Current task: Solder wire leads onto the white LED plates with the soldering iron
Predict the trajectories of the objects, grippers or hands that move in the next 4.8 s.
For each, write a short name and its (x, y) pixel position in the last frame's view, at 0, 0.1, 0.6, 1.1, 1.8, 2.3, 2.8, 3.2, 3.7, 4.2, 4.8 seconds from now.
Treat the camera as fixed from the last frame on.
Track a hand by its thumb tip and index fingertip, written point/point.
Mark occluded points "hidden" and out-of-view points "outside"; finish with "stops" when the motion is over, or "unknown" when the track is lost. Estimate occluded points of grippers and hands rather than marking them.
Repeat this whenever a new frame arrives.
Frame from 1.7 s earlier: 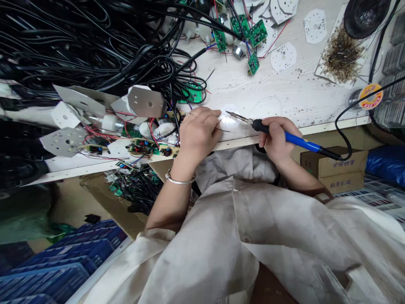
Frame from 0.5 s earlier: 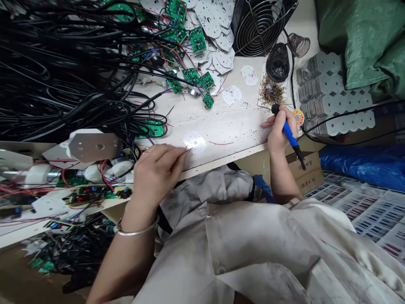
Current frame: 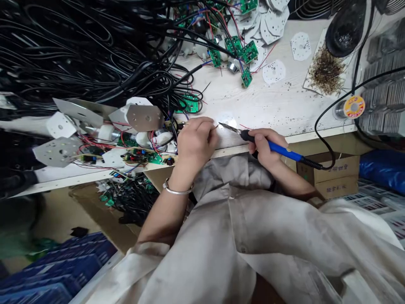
blue soldering iron: (266, 144) (267, 143) (266, 142) (264, 140) (273, 140) (242, 141) (241, 140) (278, 132) (274, 136) (267, 138) (252, 133)
white LED plate: (227, 126) (227, 126) (227, 126) (227, 126) (227, 126) (225, 128) (225, 128) (242, 127) (242, 127) (242, 127) (238, 122)
small motor with white cap and wire leads: (234, 65) (234, 65) (234, 65) (234, 65) (234, 65) (234, 65) (234, 65) (236, 70) (216, 118) hidden hidden
left hand: (212, 130)/(214, 132) (212, 128)/(213, 131) (212, 129)/(212, 133) (211, 130)/(214, 133) (212, 129)/(212, 132) (211, 130)/(212, 132) (210, 132)/(212, 134) (231, 83)/(223, 73) (213, 125)/(204, 122) (234, 115)/(225, 115) (222, 115)/(225, 116)
right hand: (256, 136)/(248, 135) (255, 134)/(248, 134) (257, 134)/(250, 131) (253, 132)/(245, 133) (268, 131)/(255, 129) (233, 143)/(228, 129) (234, 140)/(230, 129) (264, 135)/(278, 120) (262, 138)/(273, 123) (256, 139)/(261, 123) (243, 133)/(241, 119)

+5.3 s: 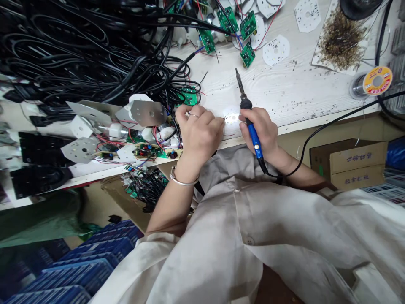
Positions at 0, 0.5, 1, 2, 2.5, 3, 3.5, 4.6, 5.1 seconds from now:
blue soldering iron: (251, 126) (251, 125) (274, 136) (274, 136) (267, 126) (250, 129) (250, 129) (272, 137) (272, 137)
small motor with white cap and wire leads: (189, 113) (198, 108) (198, 108) (198, 108) (199, 108) (201, 110) hidden hidden hidden
left hand: (225, 121)/(223, 128) (224, 123)/(224, 127) (223, 122)/(224, 127) (221, 125)/(224, 127) (223, 124)/(225, 125) (228, 130)/(227, 132) (223, 122)/(222, 123) (220, 123)/(222, 126) (219, 124)/(222, 125)
right hand: (241, 125)/(238, 112) (241, 128)/(237, 115) (266, 128)/(256, 129) (264, 127)/(254, 129) (258, 128)/(256, 116) (241, 131)/(235, 121) (240, 132)/(234, 122) (263, 130)/(252, 130) (263, 129)/(251, 131)

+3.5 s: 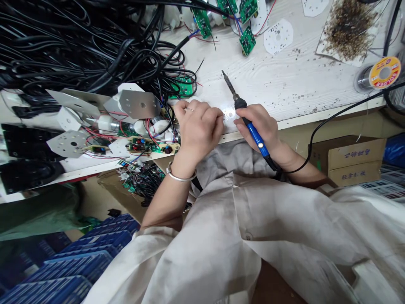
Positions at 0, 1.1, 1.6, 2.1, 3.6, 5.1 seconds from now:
blue soldering iron: (249, 123) (271, 132) (271, 132) hidden (288, 58) (235, 118)
white LED plate: (228, 114) (229, 113) (229, 113) (229, 113) (26, 83) (87, 75)
white LED plate: (278, 36) (278, 36) (278, 36) (278, 36) (274, 58) (220, 106)
yellow circuit board: hidden hidden hidden hidden (140, 113) (151, 111)
left hand: (220, 116)/(219, 117) (217, 117)/(220, 120) (216, 118)/(219, 119) (217, 119)/(219, 121) (166, 111)/(151, 90) (199, 115)/(196, 90)
right hand: (238, 126)/(232, 115) (262, 124)/(250, 125) (262, 123)/(249, 125) unknown

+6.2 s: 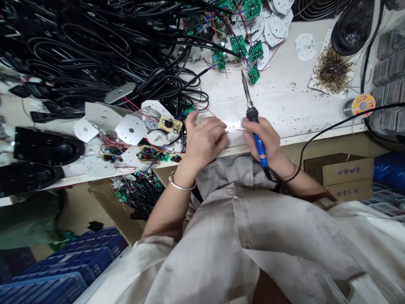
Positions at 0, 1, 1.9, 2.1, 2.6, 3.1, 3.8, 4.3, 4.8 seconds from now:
blue soldering iron: (256, 133) (273, 142) (260, 129) (290, 112) (279, 127) (360, 113) (345, 111) (314, 125) (261, 138)
short loose red wire: (257, 126) (257, 126) (257, 126) (264, 118) (260, 122) (326, 108) stops
left hand: (225, 133)/(225, 136) (222, 132)/(222, 138) (221, 131)/(223, 137) (222, 131)/(222, 137) (225, 132)/(225, 134) (220, 125)/(221, 112) (224, 127)/(224, 129) (225, 125)/(222, 128) (224, 129)/(225, 133)
right hand: (244, 136)/(239, 125) (266, 134)/(253, 136) (248, 135)/(250, 117) (277, 118)/(282, 99) (271, 127)/(271, 112) (355, 106)/(353, 83) (351, 95)/(338, 88) (312, 116)/(302, 105) (253, 140)/(247, 127)

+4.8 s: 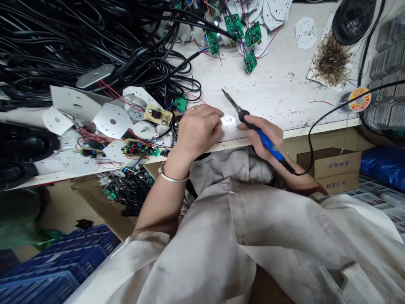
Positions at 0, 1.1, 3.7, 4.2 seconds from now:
blue soldering iron: (258, 132) (278, 137) (245, 140) (249, 133)
right hand: (249, 134)/(244, 120) (273, 129)/(257, 127) (236, 137)/(234, 130) (240, 133)/(238, 121)

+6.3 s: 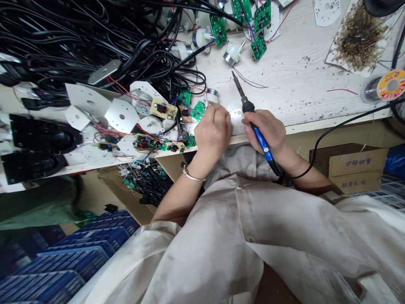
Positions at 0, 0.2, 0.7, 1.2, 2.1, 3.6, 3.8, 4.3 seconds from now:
blue soldering iron: (256, 127) (258, 127) (283, 134) (283, 135) (254, 130) (286, 132) (291, 131) (284, 135)
left hand: (230, 114)/(228, 116) (227, 115)/(229, 115) (228, 117)/(231, 115) (226, 116)/(231, 115) (198, 93)/(194, 94) (226, 120)/(228, 124) stops
right hand: (245, 128)/(239, 115) (249, 132)/(243, 117) (273, 122)/(259, 122) (271, 126)/(257, 125) (244, 131)/(241, 118) (273, 123)/(263, 119) (287, 120)/(271, 122) (272, 122)/(259, 126)

